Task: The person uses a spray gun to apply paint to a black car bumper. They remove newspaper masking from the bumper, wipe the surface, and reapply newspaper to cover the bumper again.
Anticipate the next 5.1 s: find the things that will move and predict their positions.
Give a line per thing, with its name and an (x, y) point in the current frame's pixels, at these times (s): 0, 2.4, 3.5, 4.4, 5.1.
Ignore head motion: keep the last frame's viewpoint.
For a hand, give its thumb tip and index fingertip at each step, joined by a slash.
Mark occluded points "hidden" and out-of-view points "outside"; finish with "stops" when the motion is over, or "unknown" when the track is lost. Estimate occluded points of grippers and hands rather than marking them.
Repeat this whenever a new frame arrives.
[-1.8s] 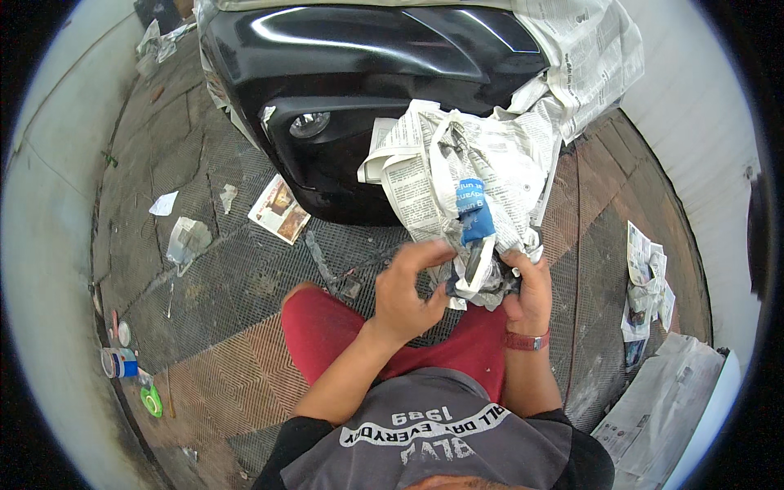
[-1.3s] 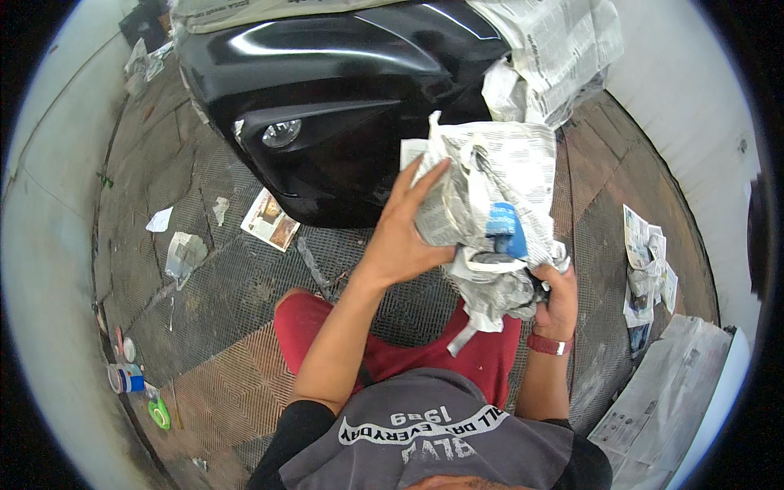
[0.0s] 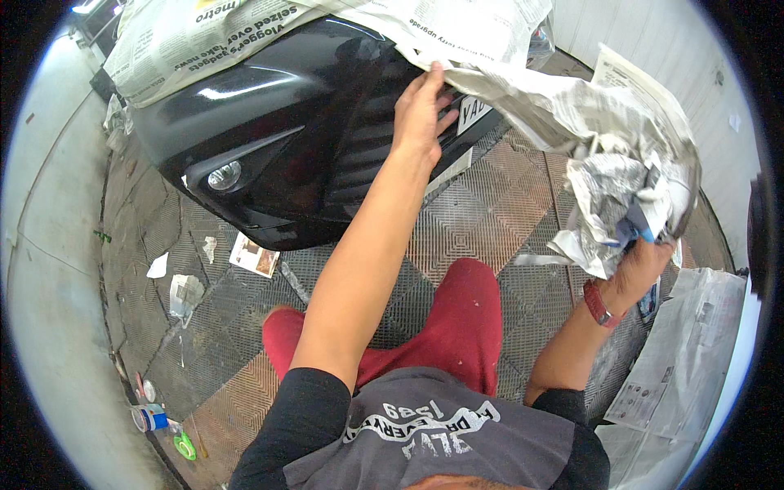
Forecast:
large crumpled newspaper: (619, 178) hidden (694, 247) (557, 352) (557, 352)
narrow folded newspaper piece: (450, 171) (450, 171) (450, 171) (422, 202) (478, 213)

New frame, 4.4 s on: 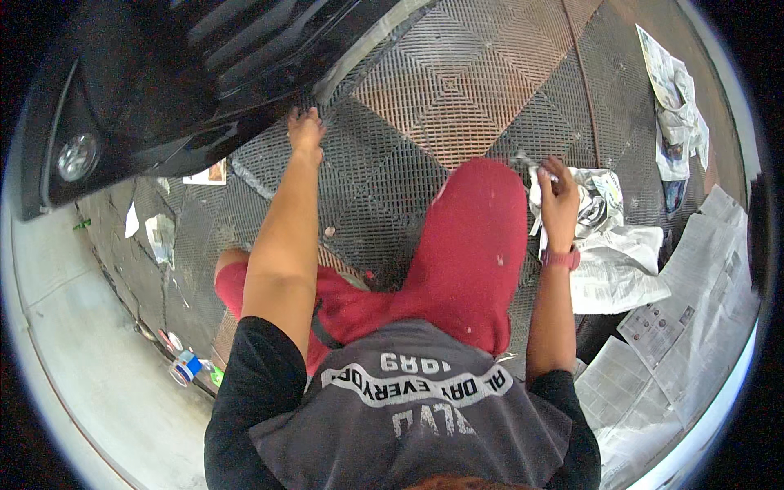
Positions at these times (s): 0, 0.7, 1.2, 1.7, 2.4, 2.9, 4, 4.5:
narrow folded newspaper piece: (368, 44) (466, 60) (536, 71) (656, 175) (517, 404) stops
black-painted tape strip: hidden hidden hidden hidden hidden (158, 161) (158, 161) (129, 197)
left hand: (315, 108)/(302, 108) (457, 133)/(464, 120) (482, 173)/(495, 140) (306, 197)/(295, 182) (192, 203)/(193, 202) (193, 212)/(195, 211) (189, 222)/(192, 220) (188, 220)/(188, 218)
right hand: (541, 173)/(548, 160) (505, 126)/(514, 107) (563, 105)/(564, 87) (677, 181)/(674, 184) (427, 102)/(432, 89) (167, 164)/(166, 152) (158, 160)/(163, 161) (137, 202)/(143, 202)

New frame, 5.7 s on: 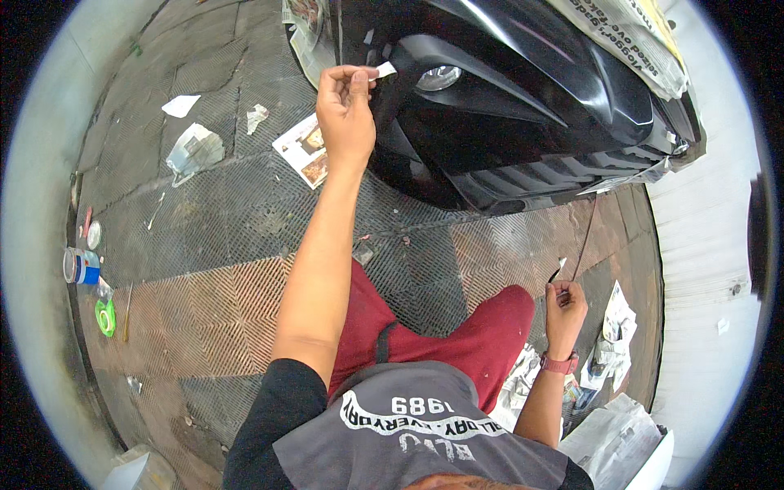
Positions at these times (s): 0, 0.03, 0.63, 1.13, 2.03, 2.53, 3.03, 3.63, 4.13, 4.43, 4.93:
black-painted tape strip: (557, 271) (557, 270) (546, 262) (532, 258) (512, 295) (548, 310) (580, 320) hidden hidden hidden hidden
white masking tape strip: (385, 70) (384, 72) (368, 149) hidden hidden hidden hidden hidden hidden hidden hidden
metal spray gun with cup: hidden hidden hidden hidden hidden hidden hidden (461, 440) (461, 440) (446, 442) (427, 443)
left hand: (363, 68)/(362, 69) (359, 71)/(360, 73) (351, 180)/(351, 181) (460, 276)/(455, 269) (506, 313)/(519, 306) (531, 331)/(558, 315) (561, 350)/(588, 323) (517, 267)/(523, 243) (496, 253)/(499, 241) (479, 307)/(488, 301) (447, 310)/(456, 298)
right hand: (552, 288)/(556, 290) (552, 288)/(556, 289) (542, 279)/(546, 281) (527, 276)/(532, 276) (507, 302)/(514, 289) (542, 312)/(548, 306) (567, 325)/(576, 314) (598, 379)/(599, 381) (417, 416)/(421, 415) (413, 455)/(421, 457) (389, 451)/(401, 449)

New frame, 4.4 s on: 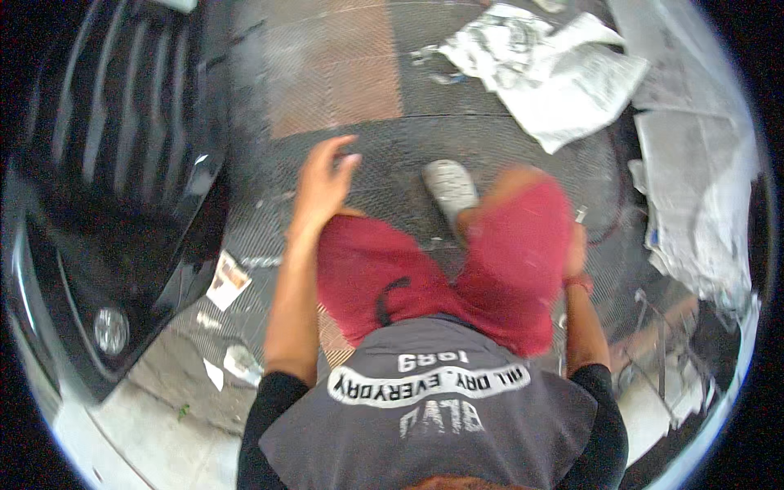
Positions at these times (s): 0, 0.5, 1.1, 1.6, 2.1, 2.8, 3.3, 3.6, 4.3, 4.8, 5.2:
metal spray gun with cup: (554, 209) (552, 207) (496, 150) (353, 88) (332, 195) (318, 200) (329, 190) (327, 188) (327, 189) (272, 275) (244, 323)
left hand: (354, 161)/(350, 139) (352, 210)/(340, 189) (366, 302)/(341, 274) (389, 205)/(378, 181) (381, 206)/(389, 200) (373, 211)/(382, 204) (380, 206)/(389, 205) (378, 207)/(387, 205) (376, 210)/(384, 210) (349, 262)/(349, 253) (321, 291)/(323, 286)
right hand: (558, 236)/(565, 227) (550, 234)/(554, 220) (496, 162)/(498, 157) (350, 98)/(338, 94) (349, 143)/(341, 173) (339, 151)/(327, 171) (349, 145)/(343, 168) (343, 148)/(339, 164) (346, 147)/(333, 161) (293, 229)/(279, 240) (257, 280)/(255, 283)

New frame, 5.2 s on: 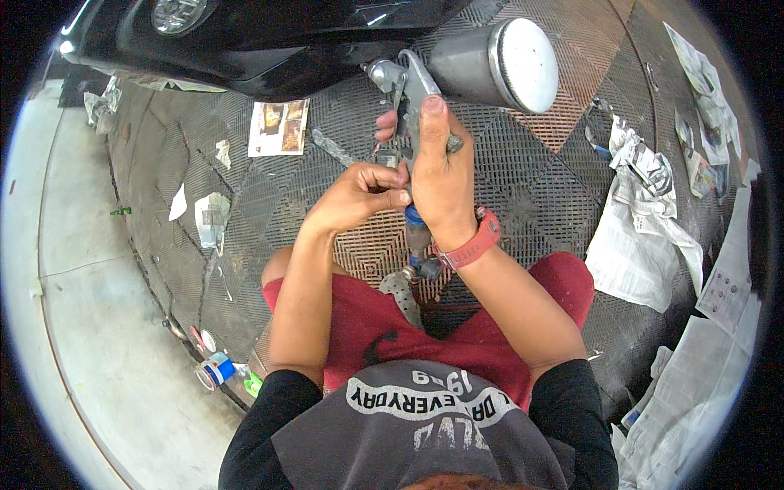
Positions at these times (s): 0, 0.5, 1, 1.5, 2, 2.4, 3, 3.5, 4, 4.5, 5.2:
metal spray gun with cup: (421, 88) (316, 92) (351, 103) (333, 111) (370, 106) (329, 102) (420, 116) (330, 98) (434, 84) (458, 86) (364, 83)
left hand: (408, 200)/(412, 198) (349, 199)/(350, 198) (361, 205)/(365, 201) (352, 207)/(352, 205) (370, 199)/(371, 197) (350, 197)/(352, 193) (396, 207)/(394, 205) (351, 199)/(351, 197) (408, 193)/(412, 191) (424, 194)/(427, 191) (373, 193)/(373, 191)
right hand: (435, 96)/(390, 112) (331, 101)/(302, 128) (351, 122)/(342, 87) (342, 127)/(323, 96) (389, 119)/(348, 120) (348, 110)/(307, 126) (435, 130)/(393, 123) (344, 108)/(313, 105) (455, 97)/(404, 105) (477, 95)/(427, 95) (380, 90)/(341, 109)

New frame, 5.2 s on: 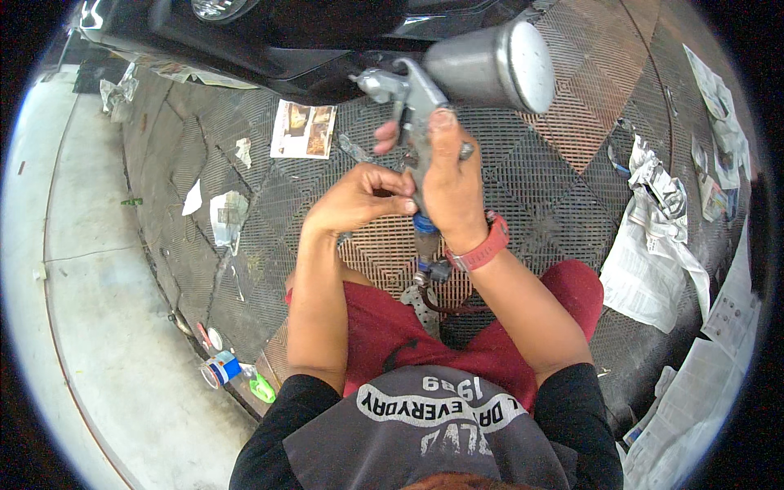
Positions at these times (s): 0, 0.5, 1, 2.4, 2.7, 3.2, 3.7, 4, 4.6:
metal spray gun with cup: (423, 98) (545, 110) (505, 88) (584, 93) (608, 82) (574, 104) (523, 95) (557, 95) (615, 55)
left hand: (414, 207)/(413, 205) (496, 203)/(499, 197) (461, 167)/(471, 167) (462, 168)/(469, 162) (464, 170)/(471, 164) (473, 168)/(478, 164) (471, 174)/(476, 168) (476, 171)/(484, 164) (478, 170)/(485, 163)
right hand: (444, 109)/(393, 121) (564, 114)/(518, 108) (530, 94)/(472, 97) (603, 93)/(559, 94) (622, 87)/(577, 85) (594, 107)/(549, 104) (548, 97)/(489, 100) (578, 97)/(528, 96) (623, 49)/(597, 50)

